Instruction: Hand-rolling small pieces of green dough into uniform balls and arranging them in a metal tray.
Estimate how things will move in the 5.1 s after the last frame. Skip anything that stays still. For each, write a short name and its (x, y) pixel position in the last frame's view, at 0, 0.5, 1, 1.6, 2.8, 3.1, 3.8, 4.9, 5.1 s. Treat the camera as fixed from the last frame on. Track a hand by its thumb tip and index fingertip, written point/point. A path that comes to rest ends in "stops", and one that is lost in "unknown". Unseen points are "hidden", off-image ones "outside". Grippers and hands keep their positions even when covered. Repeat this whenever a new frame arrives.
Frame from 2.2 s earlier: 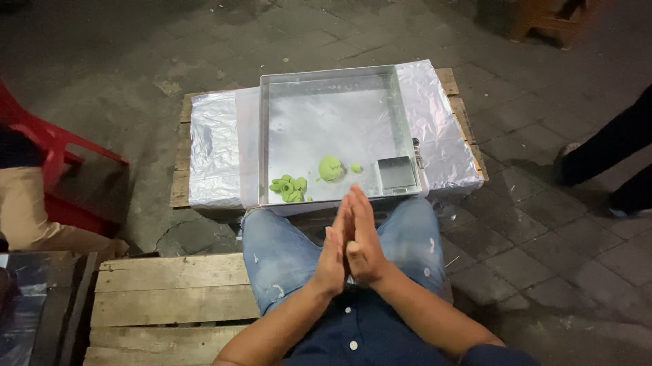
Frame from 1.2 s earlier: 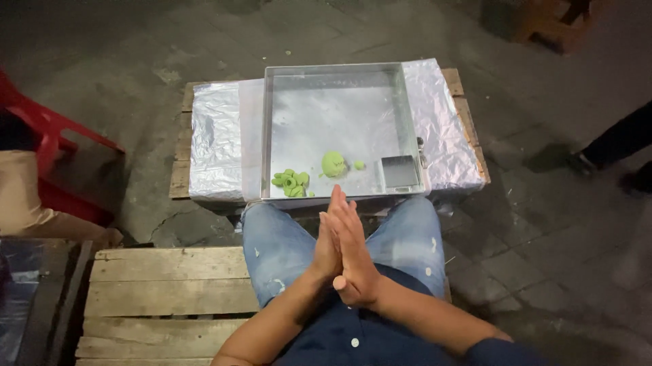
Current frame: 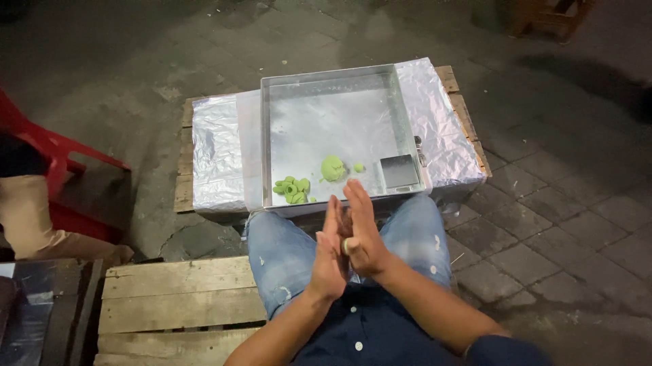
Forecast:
small piece of green dough: (344, 247) hidden hidden (349, 250) (353, 247) (354, 247) hidden hidden (362, 247)
left hand: (319, 233)/(333, 200) (334, 229)/(345, 201) (338, 223)/(350, 199) (311, 251)/(328, 195) (295, 220)/(330, 185) (320, 238)/(340, 196) (313, 217)/(335, 192) (337, 194)/(379, 221) (317, 248)/(342, 194)
right hand: (354, 244)/(346, 191) (358, 247)/(352, 190) (360, 249)/(349, 192) (353, 276)/(339, 200) (341, 304)/(320, 223) (356, 272)/(344, 196) (344, 317)/(329, 239) (361, 333)/(339, 249) (365, 281)/(356, 203)

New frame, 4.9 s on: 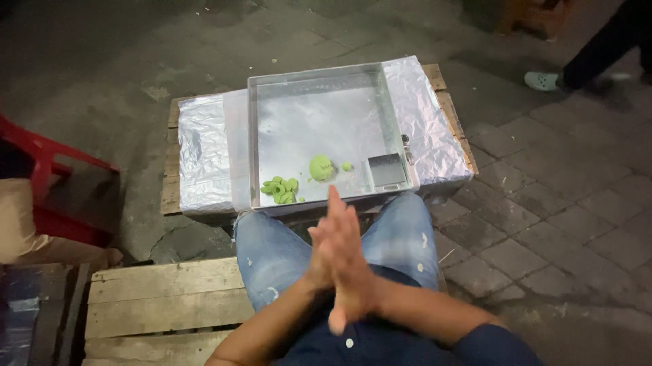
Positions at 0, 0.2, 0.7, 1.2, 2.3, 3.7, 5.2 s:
small piece of green dough: hidden (345, 247) (324, 244) hidden hidden hidden hidden
left hand: (322, 194)/(362, 221) (300, 249)/(327, 194) (286, 253)/(302, 194) (285, 238)/(304, 186) (311, 231)/(316, 191) (314, 220)/(317, 194) (307, 230)/(320, 198)
right hand: (342, 333)/(320, 250) (348, 281)/(338, 203) (326, 266)/(319, 198) (324, 281)/(317, 205) (339, 289)/(326, 214) (330, 289)/(312, 217) (335, 244)/(326, 185)

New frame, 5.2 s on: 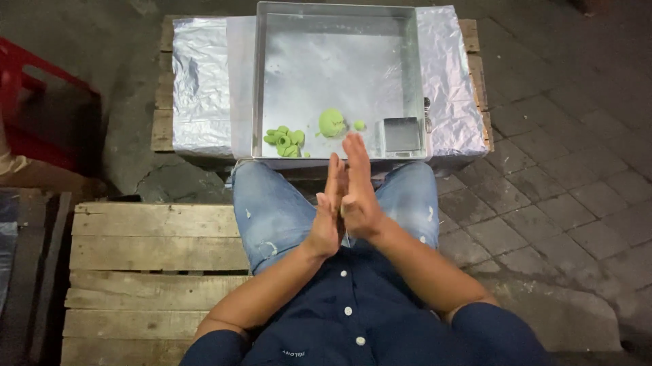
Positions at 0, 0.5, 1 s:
right hand: (349, 211)/(344, 145) (350, 217)/(349, 152) (344, 230)/(339, 166)

